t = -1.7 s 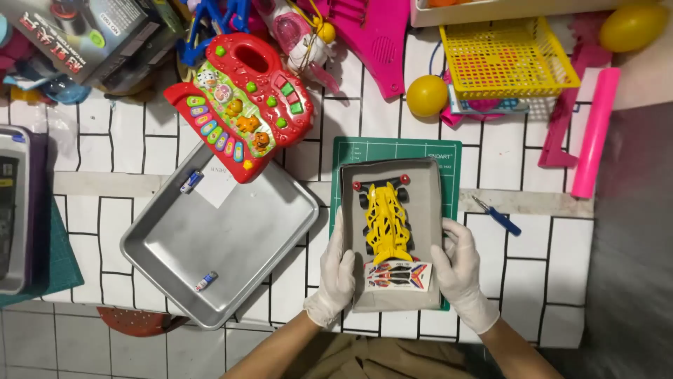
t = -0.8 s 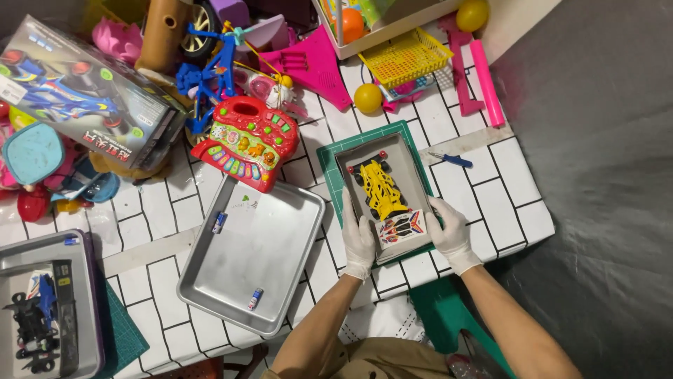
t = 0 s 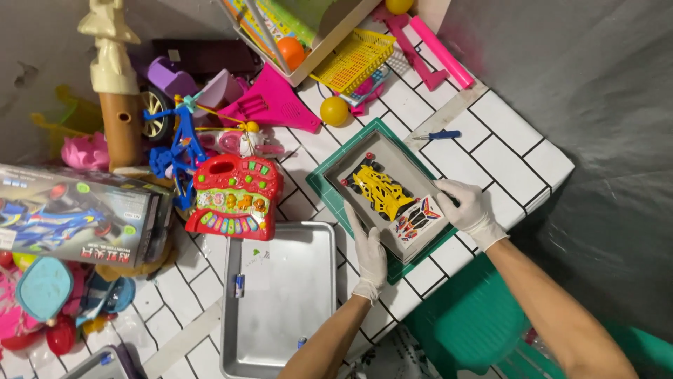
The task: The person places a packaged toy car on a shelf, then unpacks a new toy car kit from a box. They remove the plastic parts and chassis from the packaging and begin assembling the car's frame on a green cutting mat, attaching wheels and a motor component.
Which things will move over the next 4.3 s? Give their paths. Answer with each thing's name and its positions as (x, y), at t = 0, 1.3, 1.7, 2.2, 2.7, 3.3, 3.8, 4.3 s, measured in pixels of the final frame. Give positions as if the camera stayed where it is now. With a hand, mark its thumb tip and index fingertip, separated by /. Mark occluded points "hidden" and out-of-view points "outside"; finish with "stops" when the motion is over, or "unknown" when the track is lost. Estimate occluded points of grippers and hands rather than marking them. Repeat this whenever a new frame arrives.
open cardboard box with yellow toy car: (385, 196) (464, 313) outside outside outside outside outside outside
left hand: (375, 230)/(345, 202) (424, 354)/(407, 285) outside outside outside outside outside outside
right hand: (444, 195)/(437, 190) (531, 342)/(519, 317) outside outside outside outside outside outside

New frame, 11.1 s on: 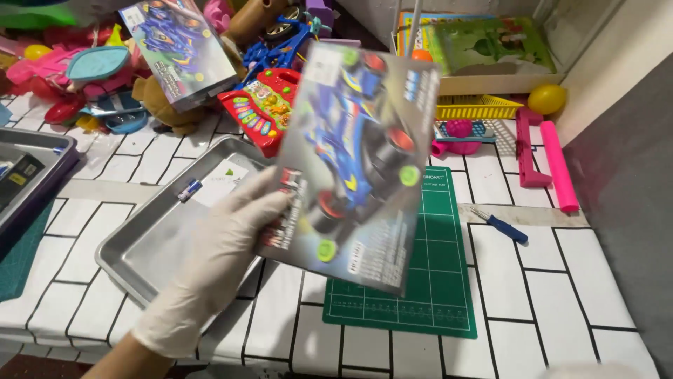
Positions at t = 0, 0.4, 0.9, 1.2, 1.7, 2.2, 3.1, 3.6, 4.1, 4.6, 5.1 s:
printed blue race car box lid: (352, 166) (409, 226) (402, 239) (406, 235) (408, 234) (410, 237) (411, 229) (404, 213) (452, 159) (512, 55) (480, 67)
plain cardboard kit box base: hidden hidden hidden hidden hidden hidden hidden (386, 216) (386, 216) (386, 216) (396, 229)
left hand: (289, 194)/(294, 163) (363, 237)/(373, 211) (338, 211)/(340, 191) (336, 214)/(327, 182) (343, 228)/(337, 215) (338, 224)/(327, 199) (328, 214)/(322, 186) (311, 206)/(306, 180) (294, 200)/(296, 173) (322, 215)/(323, 190) (328, 221)/(332, 200)
right hand: (583, 368)/outside (489, 174)/(476, 157) (473, 229)/(460, 221) (476, 237)/(468, 238) (476, 238)/(473, 245) (477, 224)/(470, 239) (487, 209)/(476, 214) (497, 232)/(474, 192) (521, 228)/(534, 172) (557, 124)/(566, 109) (523, 110)/(514, 83)

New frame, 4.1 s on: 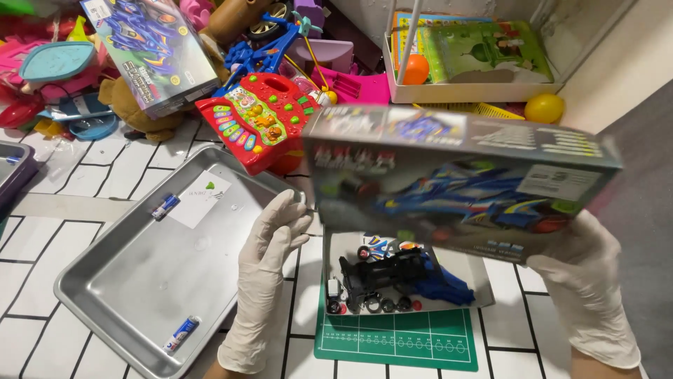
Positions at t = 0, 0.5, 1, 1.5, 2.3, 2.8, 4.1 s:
printed blue race car box lid: (457, 184) (523, 73) (482, 81) stops
plain cardboard kit box base: (405, 274) (405, 274) (400, 265) (405, 263) (407, 263) (400, 257) (105, 240)
black toy car chassis: (387, 276) (387, 276) (387, 276) (387, 276) (389, 274) (379, 270) (137, 271)
blue toy car body shell: (442, 286) (442, 286) (442, 286) (442, 286) (444, 287) (441, 282) (175, 218)
white-backed car sticker sheet: (387, 245) (387, 245) (387, 245) (387, 245) (390, 241) (384, 235) (96, 222)
left hand: (287, 229)/(288, 197) (317, 244)/(317, 215) (323, 247)/(327, 225) (329, 253)/(319, 222) (328, 257)/(325, 239) (317, 242)/(309, 217) (21, 290)/(8, 281)
right hand: (531, 262)/(543, 199) (567, 148)/(577, 133) (526, 127)/(518, 99) (503, 179)/(503, 154) (474, 242)/(471, 221) (472, 233)/(467, 217) (441, 242)/(428, 237)

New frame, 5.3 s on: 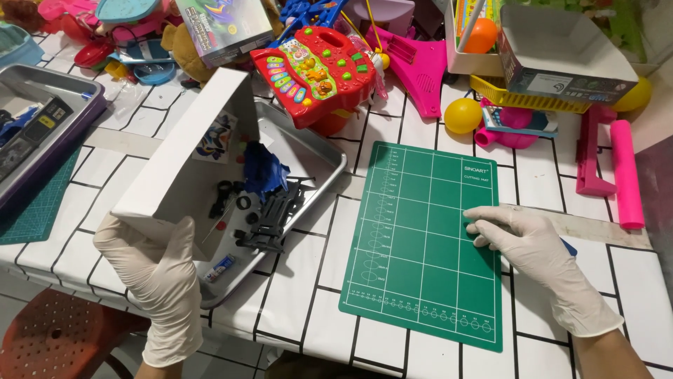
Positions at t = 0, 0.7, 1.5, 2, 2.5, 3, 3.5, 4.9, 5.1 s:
plain cardboard kit box base: (195, 163) (191, 147) (230, 187) (396, 241) (570, 83) (593, 41) (571, 38) (576, 47) (576, 47)
black toy car chassis: (273, 218) (283, 211) (283, 211) (283, 211) (283, 211) (283, 211) (283, 211) (278, 192) (252, 187)
silver metal tray: (242, 205) (242, 205) (242, 205) (242, 205) (242, 205) (226, 198) (241, 204) (247, 212) (247, 212)
white-backed car sticker sheet: (216, 137) (280, 149) stops
left hand: (190, 221)/(138, 213) (196, 223)/(176, 215) (141, 228)/(119, 179) (292, 172)/(317, 167) (260, 246)/(254, 218) (245, 297)/(248, 268) (272, 311)/(274, 286) (271, 232)/(274, 197) (222, 209)/(227, 182)
right hand: (479, 225)/(467, 215) (480, 224)/(466, 216) (486, 218)/(483, 191) (512, 228)/(505, 229) (643, 161)/(657, 160) (652, 102)/(664, 57) (615, 75)/(631, 28) (387, 326)/(364, 287) (395, 325)/(370, 284)

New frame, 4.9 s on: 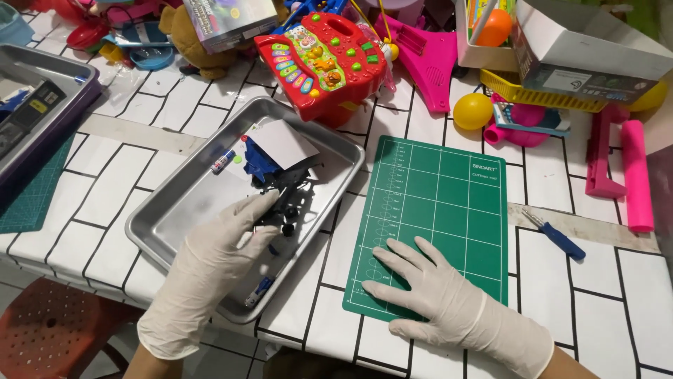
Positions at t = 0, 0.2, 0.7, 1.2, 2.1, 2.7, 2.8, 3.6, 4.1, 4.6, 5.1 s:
black toy car chassis: (282, 192) (255, 186) (209, 199) (212, 205) (229, 203) (238, 201) (253, 197) (453, 225) (458, 211) (447, 213) (445, 213)
left hand: (272, 230)/(275, 193) (221, 206)/(226, 178) (156, 189)/(152, 174) (189, 199)/(158, 175) (226, 225)/(221, 168) (211, 195)/(227, 174) (217, 179)/(238, 168) (453, 222)/(464, 220) (421, 221)/(434, 203) (413, 224)/(426, 214) (417, 221)/(423, 215)
right hand: (389, 327)/(366, 287) (396, 326)/(372, 284) (416, 321)/(407, 238) (440, 271)/(453, 193) (436, 269)/(441, 200) (437, 266)/(443, 197) (437, 263)/(445, 196) (452, 255)/(467, 185) (463, 232)/(470, 196) (459, 239)/(461, 207) (466, 231)/(458, 205)

